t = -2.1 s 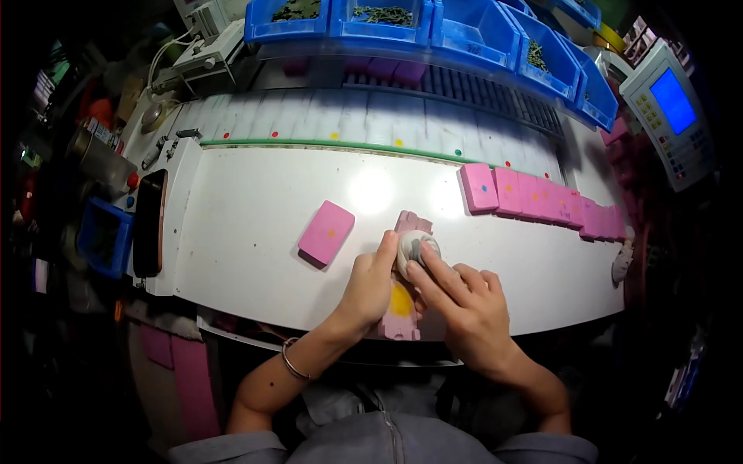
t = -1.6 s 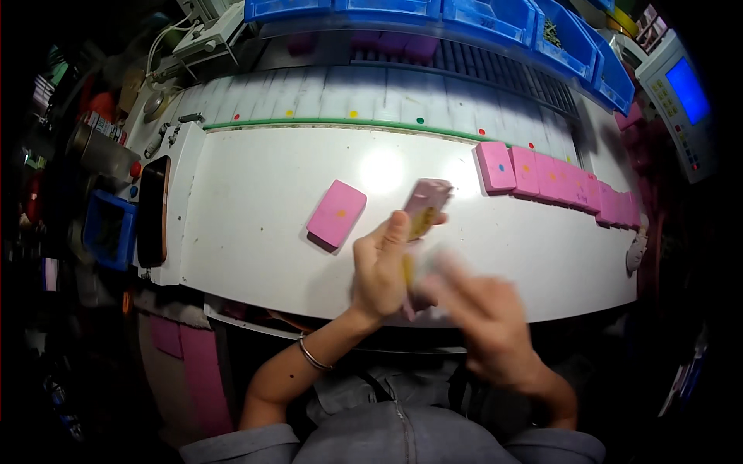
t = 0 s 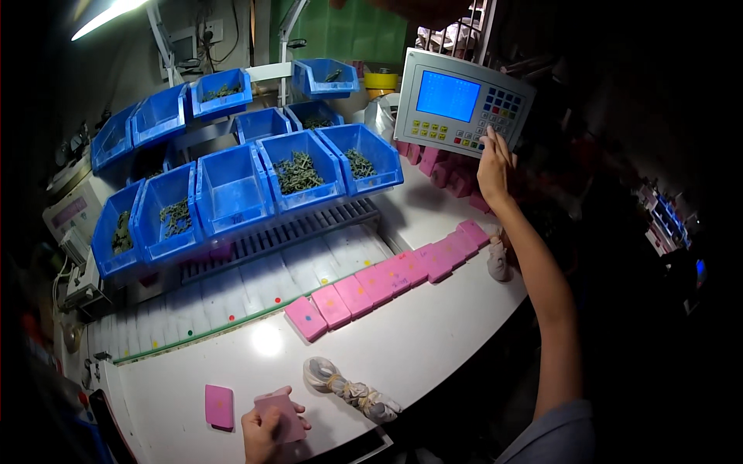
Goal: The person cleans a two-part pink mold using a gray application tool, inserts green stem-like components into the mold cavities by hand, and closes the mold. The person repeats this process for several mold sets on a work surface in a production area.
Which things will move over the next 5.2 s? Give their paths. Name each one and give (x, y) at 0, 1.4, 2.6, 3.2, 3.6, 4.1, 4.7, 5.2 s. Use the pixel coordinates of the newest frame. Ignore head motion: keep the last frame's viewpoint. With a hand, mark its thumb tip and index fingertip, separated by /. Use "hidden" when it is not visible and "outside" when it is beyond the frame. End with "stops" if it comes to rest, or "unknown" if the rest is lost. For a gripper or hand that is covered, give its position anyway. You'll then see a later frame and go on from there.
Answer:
pale pink two-part mold: (280, 416) (107, 328) hidden hidden hidden hidden hidden hidden
small pink mold with orange dot: (219, 407) (212, 408) (113, 325) stops
pink mold with blue dot: (306, 318) (306, 318) (306, 318) (306, 318) (306, 318) (306, 318) (303, 317) (209, 358)
pink mold with orange dot: (332, 306) (332, 306) (332, 306) (332, 306) (332, 306) (332, 306) (323, 308) (226, 349)
pink mold with orange dot: (355, 295) (355, 295) (355, 295) (355, 295) (355, 295) (355, 295) (347, 299) (244, 345)
pink mold with orange dot: (376, 284) (376, 284) (376, 284) (376, 284) (376, 284) (376, 284) (369, 289) (268, 337)
pink mold with orange dot and writing: (396, 275) (396, 275) (396, 275) (396, 275) (396, 275) (396, 275) (390, 279) (293, 328)
pink two-part mold: (413, 268) (413, 268) (413, 268) (413, 268) (413, 268) (413, 268) (408, 273) (315, 319)
left hand: (268, 406)/(288, 397) (113, 337)/(101, 329) (130, 427)/(97, 408) (152, 407)/(119, 374) outside/(265, 425) (285, 432)/(280, 399) (310, 343)/(298, 297) (227, 380)/(203, 334)
right hand: (486, 149)/(483, 135) (248, 426)/(212, 387) (152, 349)/(147, 332) (326, 438)/(313, 388) (303, 462)/(272, 420) (374, 375)/(361, 357) (416, 292)/(401, 259) (324, 339)/(310, 302)

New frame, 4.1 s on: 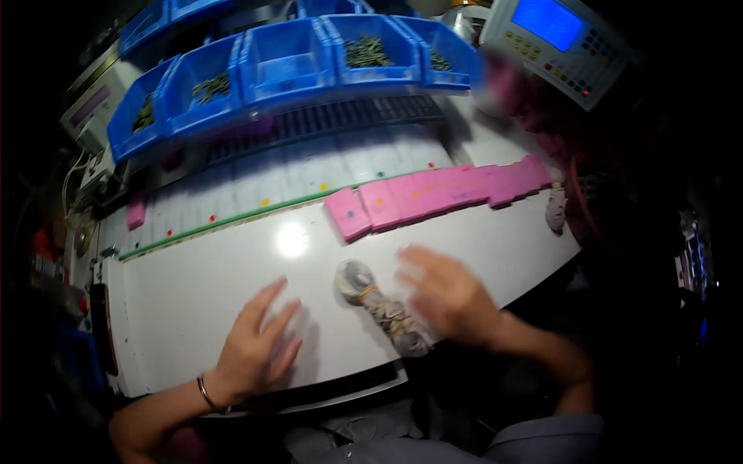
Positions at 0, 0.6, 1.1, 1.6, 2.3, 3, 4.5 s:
pink mold with blue dot: (348, 215) (346, 213) (226, 251) (187, 301) (175, 298) (175, 298) (157, 321)
pink mold with orange dot: (380, 204) (370, 209) (248, 242) (195, 300) (213, 285) hidden (172, 323)
pink mold with orange dot: (407, 197) (398, 204) (269, 239) (228, 289) (214, 308) stops
pink mold with orange dot: (433, 193) (426, 197) (299, 233) (253, 280) (239, 301) stops
pink mold with orange dot and writing: (456, 187) (450, 193) (331, 226) (281, 272) (276, 291) (272, 309) (272, 309)
pink two-part mold: (476, 183) (468, 192) (359, 219) (302, 264) (303, 277) (304, 290) (296, 302)
pink mold with green dot marked 600: (497, 186) (497, 186) (497, 186) (497, 186) (488, 193) (343, 217) (216, 249)
pink mold with green dot: (514, 180) (514, 180) (514, 180) (514, 180) (509, 188) (375, 211) (247, 240)
pink mold with green dot: (528, 175) (528, 175) (528, 175) (528, 175) (525, 182) (410, 204) (279, 230)
pink mold with green dot marked V: (540, 172) (540, 172) (540, 172) (540, 172) (537, 173) (437, 198) (314, 223)
left hand: (296, 349)/(300, 309) (346, 247)/(344, 191) (242, 278)/(225, 224) (220, 322)/(187, 273) (360, 268)/(362, 211) (348, 247)/(342, 191) (205, 356)/(170, 296)
right hand: (414, 299)/(405, 274) (470, 216)/(463, 175) (363, 244)/(356, 198) (314, 290)/(303, 244) (522, 186)/(539, 160) (428, 239)/(433, 180) (309, 330)/(289, 276)

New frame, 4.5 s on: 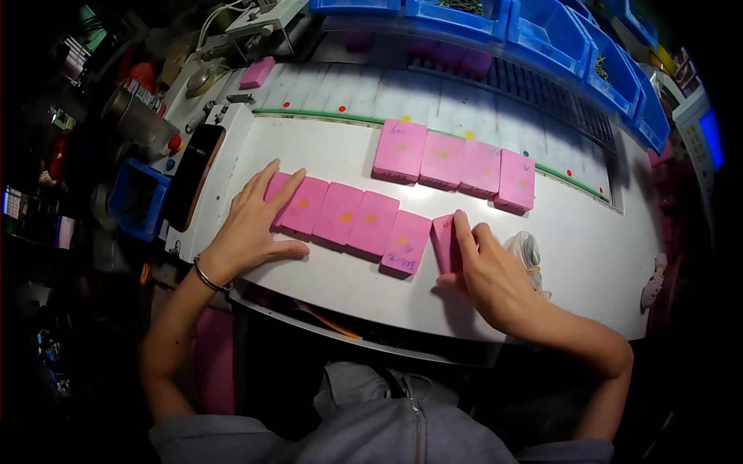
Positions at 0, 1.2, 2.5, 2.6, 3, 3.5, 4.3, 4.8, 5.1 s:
pink mold with blue dot: (276, 195) (326, 229) (317, 237) stops
pink mold with orange dot: (303, 205) (353, 235) stops
pink mold with orange dot: (337, 215) (397, 241) (391, 238) stops
pink mold with orange dot: (373, 224) (436, 244) (428, 240) stops
pink mold with orange dot and writing: (406, 242) (468, 249) (468, 233) stops
pink two-part mold: (448, 245) (486, 253) (458, 301) (460, 301) (462, 289) (474, 297) (464, 288) (468, 288) (463, 280)
left hand: (309, 255)/(303, 174) (372, 269)/(348, 198) (446, 251)/(484, 286) (456, 257)/(485, 295) (450, 258)/(476, 308) (455, 287)/(477, 277) (450, 268)/(478, 277) (454, 252)/(479, 276) (453, 254)/(477, 270)
right hand: (446, 279)/(459, 217) (484, 283)/(485, 214) (495, 282)/(493, 259) (496, 277)/(494, 255) (504, 267)/(495, 248) (512, 264)/(487, 279) (487, 301)/(484, 285) (488, 306)/(498, 283) (473, 307)/(481, 291)

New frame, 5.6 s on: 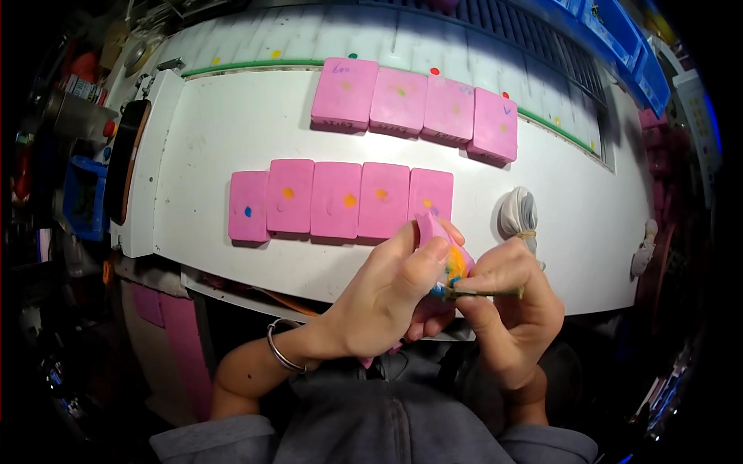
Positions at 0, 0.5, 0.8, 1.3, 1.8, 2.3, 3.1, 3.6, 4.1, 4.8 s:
pink two-part mold: (443, 258) (426, 266) (398, 339) (389, 333) (384, 328) (389, 329) (405, 303) (369, 260) (373, 243) (404, 266)
left hand: (434, 230)/(463, 246) (412, 249)/(435, 264) (448, 344)/(454, 291) (445, 329)/(443, 308) (442, 336)/(440, 310) (438, 328)/(443, 309) (432, 297)/(426, 279) (332, 171)/(391, 207) (368, 186)/(395, 211) (400, 198)/(440, 227)
right hand: (455, 296)/(466, 286) (518, 298)/(529, 280) (475, 324)/(488, 298) (469, 331)/(488, 298) (469, 330)/(496, 312) (445, 322)/(455, 309) (430, 289)/(442, 262) (524, 66)/(524, 62) unknown

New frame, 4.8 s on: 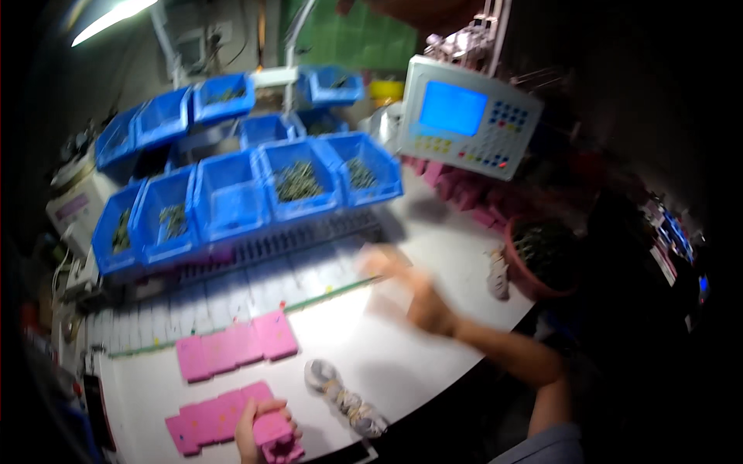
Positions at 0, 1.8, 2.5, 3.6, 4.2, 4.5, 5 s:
gray tied cloth powder applicator: (345, 399) (281, 417) (283, 414) (291, 403) stops
pink mold with orange dot and writing: (259, 396) (259, 396) (259, 396) (259, 396) (274, 395) (282, 397) (265, 407)
pink two-part mold: (275, 434) (197, 418) (207, 430) (214, 418) (106, 335) (99, 317) (100, 328)
left hand: (248, 400)/(280, 404) (237, 402)/(245, 376) (245, 406)/(260, 380) (245, 428)/(269, 382) (111, 323)/(123, 325) (108, 312)/(102, 318) (271, 410)/(275, 400)
right hand: (372, 305)/(367, 262) (316, 436)/(280, 419) (324, 437)/(281, 418) (286, 432)/(277, 403) (298, 435)/(263, 396) (304, 429)/(270, 393) (278, 431)/(239, 377)

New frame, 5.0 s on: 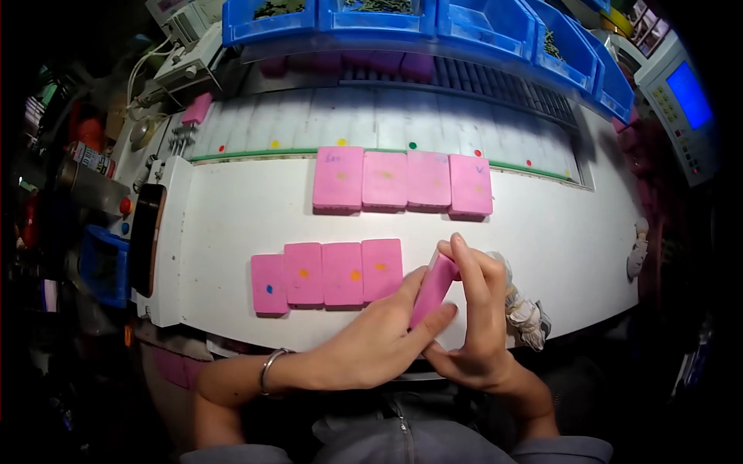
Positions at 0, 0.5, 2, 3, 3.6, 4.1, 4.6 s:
pink mold with orange dot and writing: (434, 290) (399, 288) (432, 301) (420, 299) (398, 354) (407, 368) (394, 361)
left hand: (456, 303)/(435, 279) (362, 249)/(426, 259) (393, 296)/(442, 284) (391, 279)/(431, 280) (427, 334)/(426, 309) (438, 354)/(438, 343) (431, 348)/(430, 333)
right hand: (427, 325)/(443, 241) (403, 373)/(400, 367) (479, 257)/(444, 269) (444, 328)/(453, 314) (436, 340)/(442, 315) (449, 355)/(452, 351) (449, 365)/(457, 366)

